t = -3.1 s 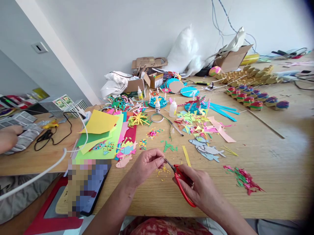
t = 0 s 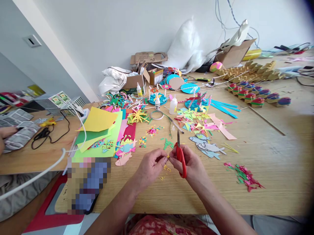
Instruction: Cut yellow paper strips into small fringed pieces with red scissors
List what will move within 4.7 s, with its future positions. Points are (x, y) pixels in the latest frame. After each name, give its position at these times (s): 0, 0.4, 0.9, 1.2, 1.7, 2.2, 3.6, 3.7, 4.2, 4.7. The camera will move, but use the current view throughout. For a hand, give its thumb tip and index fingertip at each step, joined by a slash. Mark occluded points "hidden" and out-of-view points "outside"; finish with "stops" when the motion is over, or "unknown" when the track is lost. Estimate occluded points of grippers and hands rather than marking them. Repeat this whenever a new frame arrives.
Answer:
red-handled scissors: (180, 154) (178, 154) (178, 167) (178, 174) (177, 173) (179, 175) (178, 177) (177, 177) (179, 179) (179, 181)
small yellow paper piece: (168, 157) (168, 160) (163, 160) (163, 156) (164, 153) (164, 158) (161, 158) stops
left hand: (169, 159)/(168, 164) (168, 162)/(169, 167) (164, 157)/(164, 162) (162, 155)/(163, 160) (164, 155)/(165, 160) (164, 157)/(165, 162) (160, 157)/(160, 160) (161, 159)/(161, 161) (163, 162)/(162, 164) (160, 161)/(159, 161)
right hand: (168, 158)/(173, 154) (168, 159)/(172, 156) (171, 165)/(176, 169) (173, 172)/(178, 180) (171, 171)/(177, 179) (173, 172)/(178, 181) (172, 174)/(178, 182) (172, 174)/(177, 182) (174, 176)/(181, 186) (174, 177)/(181, 186)

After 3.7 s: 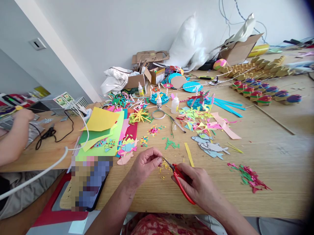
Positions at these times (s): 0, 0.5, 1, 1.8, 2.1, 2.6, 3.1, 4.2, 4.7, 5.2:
red-handled scissors: (179, 177) (180, 179) (180, 180) (180, 182) (181, 177) (190, 170) (190, 170) (193, 173) (213, 178) (166, 171)
small yellow paper piece: (162, 159) (163, 160) (162, 160) (162, 162) (157, 157) (142, 137) hidden hidden hidden hidden
left hand: (162, 158)/(162, 161) (164, 161)/(163, 163) (161, 161)/(160, 161) (161, 165)/(161, 167) (155, 159)/(155, 160) (140, 137)/(142, 140) (148, 144)/(151, 146) (161, 167)/(165, 161) (168, 192)/(169, 168) (165, 165)/(169, 157)
right hand: (174, 174)/(179, 181) (176, 176)/(183, 185) (175, 176)/(182, 186) (175, 179)/(181, 186) (177, 175)/(182, 182) (189, 171)/(187, 168) (188, 170)/(186, 168) (190, 173)/(188, 172) (210, 176)/(207, 174) (169, 174)/(162, 167)

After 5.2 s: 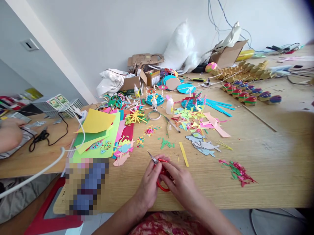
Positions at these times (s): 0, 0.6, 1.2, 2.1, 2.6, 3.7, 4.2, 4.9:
red-handled scissors: (161, 170) (161, 162) (194, 167) (188, 160) (191, 159) (190, 161) (193, 161) (193, 170)
left hand: (160, 164)/(164, 156) (158, 156)/(165, 151) (170, 153)/(172, 149) (178, 181)/(178, 165) (181, 179)/(182, 163) (176, 171)/(181, 173) (175, 165)/(180, 166) (185, 158)/(187, 157)
right hand: (164, 172)/(157, 166) (183, 172)/(178, 168) (194, 167)/(193, 166) (190, 162)/(191, 160) (195, 162)/(194, 161) (196, 165)/(194, 163) (197, 163)/(196, 160) (194, 169)/(192, 168)

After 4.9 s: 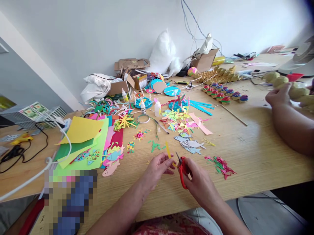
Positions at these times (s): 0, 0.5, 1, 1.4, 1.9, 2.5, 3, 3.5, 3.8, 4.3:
red-handled scissors: (182, 170) (183, 165) (191, 160) (187, 156) (187, 160) (191, 187) (191, 187) (193, 186) (190, 187) (189, 186)
long yellow paper strip: (170, 155) (164, 156) (157, 153) (161, 165) (172, 165) (175, 160) (180, 162) stops
left hand: (173, 159)/(176, 158) (168, 154)/(170, 157) (160, 153)/(162, 156) (169, 169)/(168, 167) (175, 166)/(174, 170) (175, 163)/(178, 164) (179, 166)/(180, 169) (176, 163)/(174, 169) (177, 163)/(176, 169) (179, 164)/(177, 170)
right hand: (183, 169)/(180, 168) (173, 167)/(174, 164) (178, 160)/(182, 162) (175, 157)/(179, 156) (175, 162)/(180, 161) (184, 180)/(190, 192) (184, 178)/(191, 192) (186, 177)/(191, 190) (184, 179)/(189, 190) (183, 179)/(189, 190)

